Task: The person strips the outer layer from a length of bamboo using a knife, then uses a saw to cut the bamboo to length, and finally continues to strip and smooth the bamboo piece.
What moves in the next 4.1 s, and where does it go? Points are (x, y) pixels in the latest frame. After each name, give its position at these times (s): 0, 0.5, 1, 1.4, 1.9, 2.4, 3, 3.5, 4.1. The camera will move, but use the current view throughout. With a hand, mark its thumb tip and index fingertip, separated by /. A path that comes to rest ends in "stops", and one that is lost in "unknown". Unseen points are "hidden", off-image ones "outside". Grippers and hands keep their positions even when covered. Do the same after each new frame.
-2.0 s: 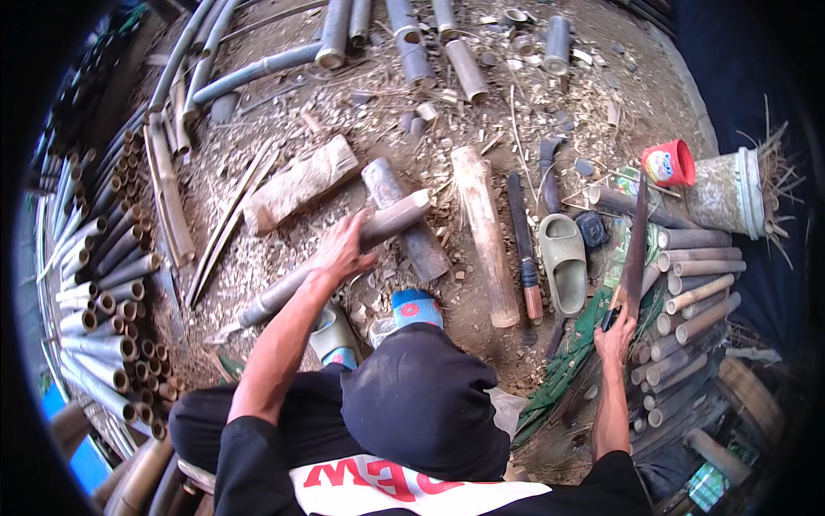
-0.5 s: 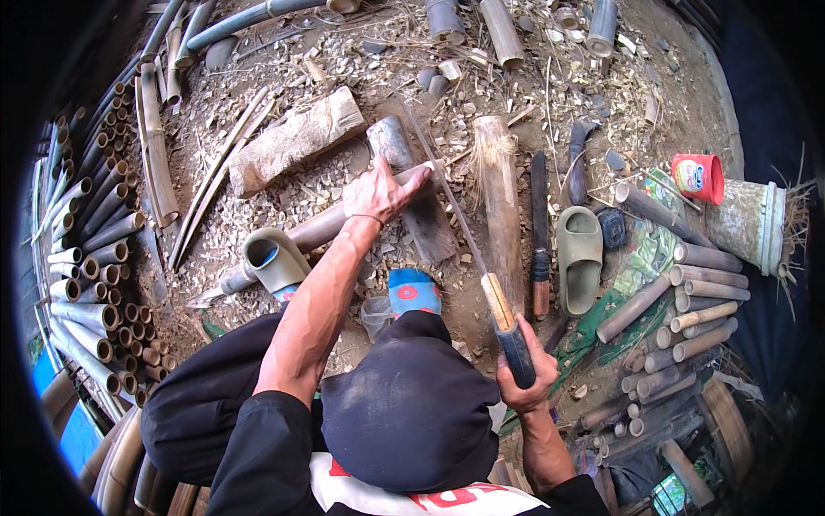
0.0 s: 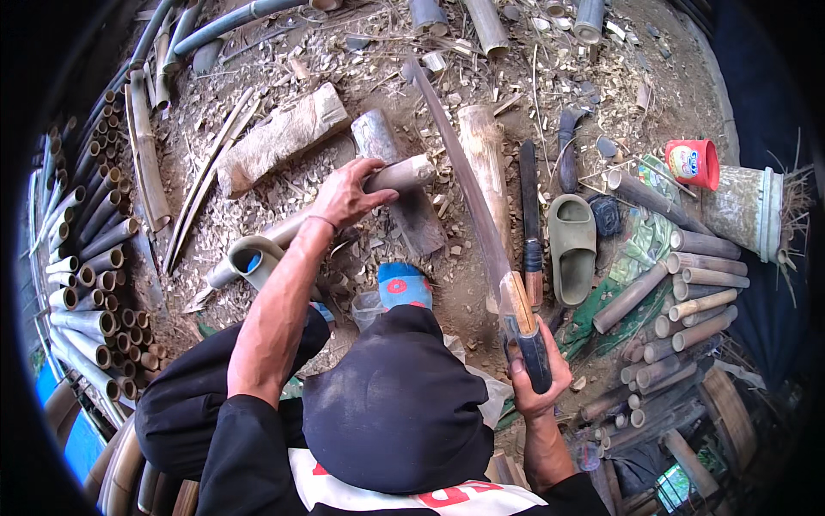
hand saw with wooden handle: (490, 245) (475, 243) (463, 249) (448, 222) (443, 202) (442, 205) (474, 280) (470, 269) (443, 171)
left hand: (394, 200)/(377, 167) (401, 200)/(391, 160) (411, 171)/(362, 169) (410, 171)/(365, 173) (409, 167)/(367, 166) (375, 167)/(362, 172) (374, 165)/(363, 171) stops
right hand: (516, 365)/(536, 319) (506, 361)/(525, 316) (500, 363)/(516, 316) (482, 327)/(494, 283) (486, 310)/(498, 268) (489, 314)/(500, 271) (518, 388)/(525, 348) (520, 381)/(528, 343) (483, 281)/(494, 241)

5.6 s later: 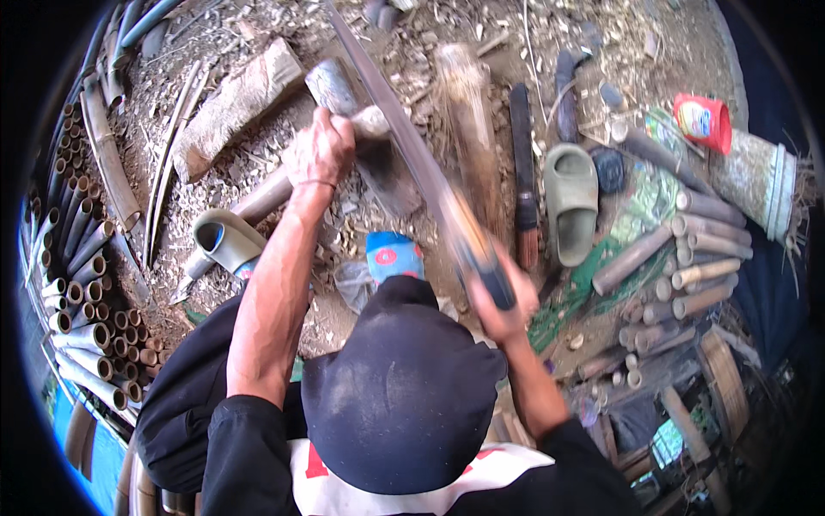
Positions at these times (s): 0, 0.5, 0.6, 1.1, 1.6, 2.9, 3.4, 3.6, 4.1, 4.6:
hand saw with wooden handle: (423, 168) (442, 204) (455, 237) (448, 200) (423, 151) (662, 183) stops
machete knife: (523, 174) (523, 174) (523, 174) (523, 174) (523, 174) (523, 174) (523, 164) (435, 124) (411, 127) (441, 124)
left hand: (337, 123)/(328, 126) (333, 119)/(324, 124) (336, 120)/(328, 126) (341, 114)/(331, 121) (338, 117)/(330, 124) (314, 184)/(294, 139) (309, 186)/(298, 154) (313, 187)/(301, 153) (306, 187)/(295, 157) (292, 200)/(278, 171)
right hand: (478, 288)/(486, 244) (493, 320)/(501, 275) (511, 357)/(517, 314) (503, 328)/(512, 287) (483, 274)/(490, 230) (583, 235)/(618, 208) (499, 208)/(502, 190) (443, 151)/(433, 159) (408, 155)/(408, 164) (426, 162)/(423, 163)

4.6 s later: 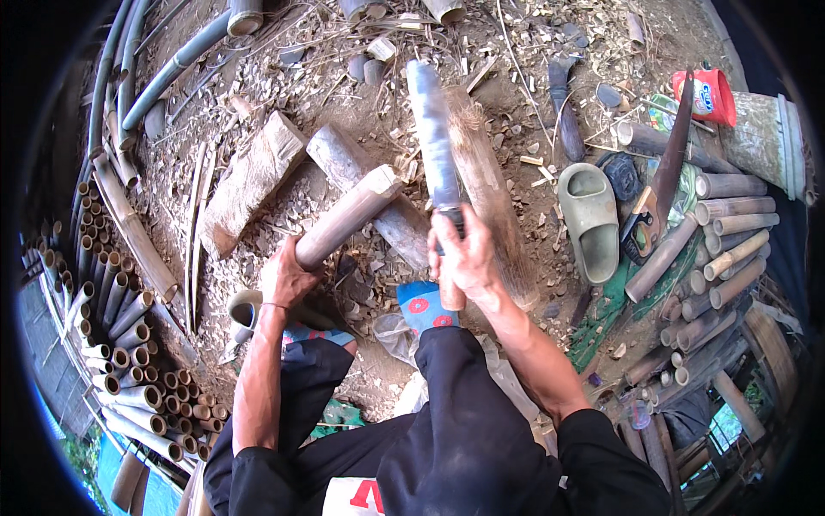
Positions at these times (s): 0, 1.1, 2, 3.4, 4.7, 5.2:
machete knife: (441, 178) (445, 155) (437, 140) (414, 184) (400, 193) (519, 158)
left hand: (320, 266)/(302, 241) (316, 268)/(301, 244) (314, 265)/(298, 243) (316, 266)/(303, 240) (315, 268)/(301, 240) (313, 256)/(280, 227)
right hand: (434, 219)/(433, 218) (438, 205)/(437, 208) (438, 178)/(438, 185) (422, 239)/(433, 216) (410, 226)/(408, 236) (529, 206)/(551, 173)

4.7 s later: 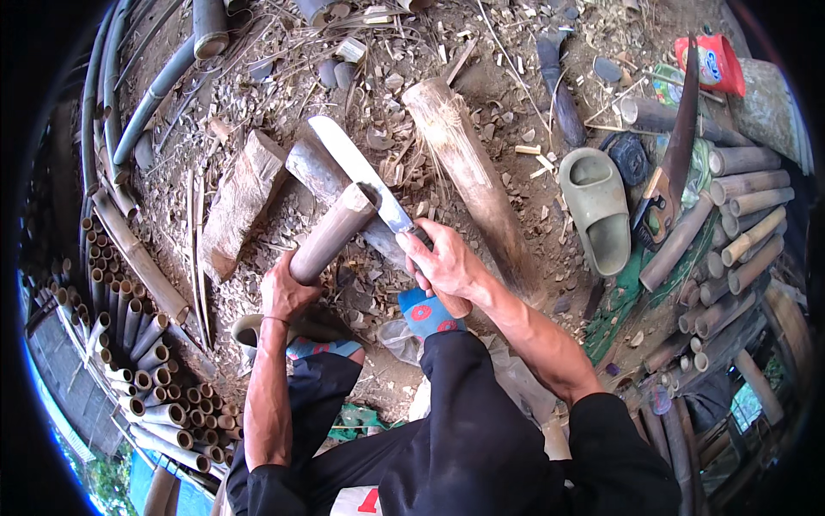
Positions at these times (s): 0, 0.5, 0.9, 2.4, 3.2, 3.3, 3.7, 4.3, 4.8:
hand saw with wooden handle: (677, 155) (677, 155) (677, 155) (566, 220) (468, 243) (466, 246) (447, 259) (408, 308) (363, 242)
machete knife: (384, 204) (518, 145) (511, 158) (525, 160) stops
left hand: (316, 279)/(300, 252) (311, 270)/(275, 245) (259, 273)/(282, 267) (357, 247)/(326, 202) (352, 248)/(314, 198) (357, 246)/(318, 199) (356, 247)/(331, 209) (364, 195)/(332, 208) (366, 196)/(338, 210)
right hand: (402, 235)/(403, 243) (532, 199)/(552, 161) (558, 211)/(579, 182) (632, 360)/(626, 352) (573, 366)/(572, 334) (568, 370)/(574, 320) (542, 387)/(563, 332) (506, 379)/(510, 337) (472, 328)/(473, 280)

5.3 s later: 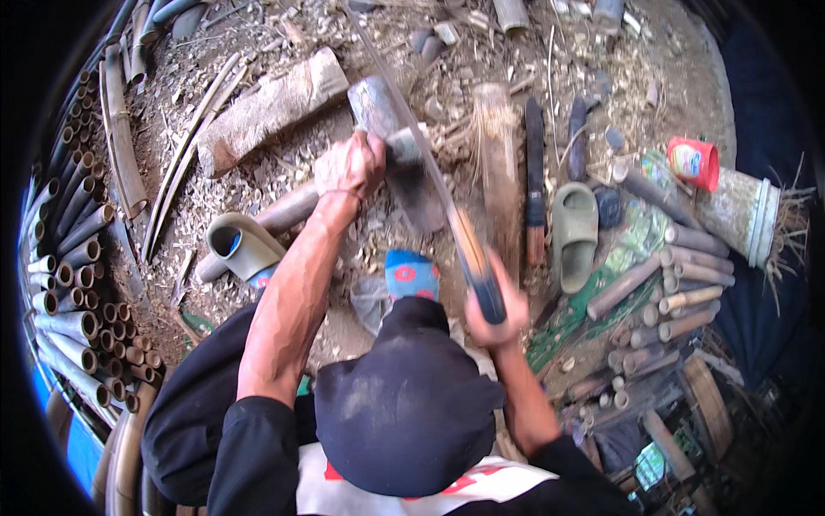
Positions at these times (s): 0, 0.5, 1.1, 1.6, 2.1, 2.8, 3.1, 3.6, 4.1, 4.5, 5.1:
brown bamboo length: (307, 201) (309, 198) (313, 197) (328, 179) (308, 202) (329, 190) stops
hand saw with wooden handle: (436, 178) (448, 197) (546, 166) (646, 237) (635, 228) stops
machete knife: (535, 181) (535, 181) (535, 181) (535, 181) (536, 173) (512, 149) (299, 112) (288, 192) (289, 194) (289, 193) (277, 195)
frayed wooden club: (499, 184) (499, 184) (499, 184) (499, 184) (499, 184) (499, 184) (510, 190) (557, 187) (491, 174) (596, 189) (507, 168)
left hand: (377, 135)/(366, 149) (375, 135)/(366, 149) (379, 132)/(366, 143) (325, 204)/(322, 157) (346, 194)/(343, 152) (429, 217)/(399, 161) (299, 189)/(291, 170) (260, 217)/(232, 234) (262, 217)/(236, 232) (263, 210)/(236, 226) (257, 207)/(227, 226)
right hand: (479, 308)/(496, 264) (487, 322)/(504, 278) (542, 308)/(580, 265) (602, 291)/(627, 269) (536, 228)/(551, 215) (482, 237)/(512, 201) (479, 221)/(529, 187) (528, 242)/(549, 205) (462, 262)/(499, 195) (472, 243)/(505, 187) (486, 232)/(530, 186)

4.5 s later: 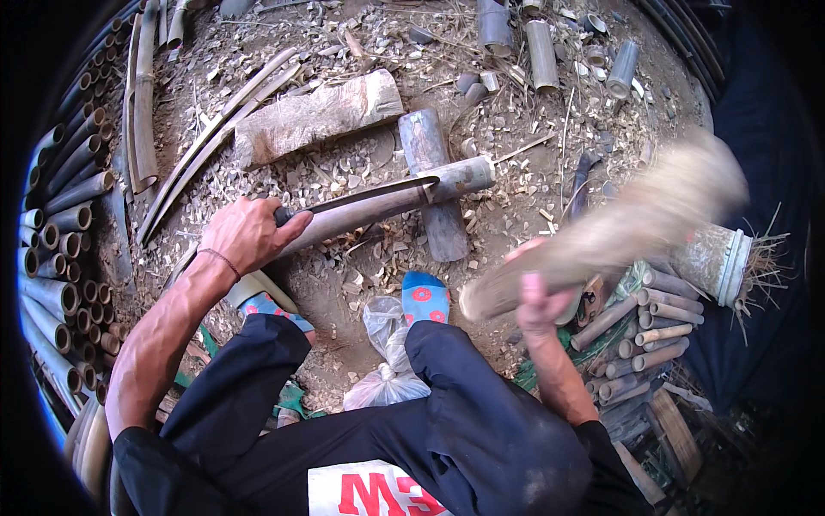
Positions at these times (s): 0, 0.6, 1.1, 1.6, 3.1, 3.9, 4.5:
brown bamboo length: (363, 212) (363, 212) (363, 212) (363, 212) outside (320, 2) (333, 11)
machete knife: (335, 204) (324, 203) (332, 198) (337, 195) (278, 168) (309, 211) (315, 206)
frayed wooden club: (606, 235) (535, 211) (636, 237) (603, 243) hidden (327, 125) (333, 105)
left hand: (307, 216)/(268, 227) (301, 212)/(260, 226) (305, 212)/(261, 227) (320, 202)/(262, 218) (283, 266)/(248, 276) (323, 263)/(294, 270) (327, 266)/(295, 272)
right hand: (504, 271)/(529, 227) (511, 263)/(547, 228) (566, 259)/(588, 234) (534, 275)/(579, 248) unknown

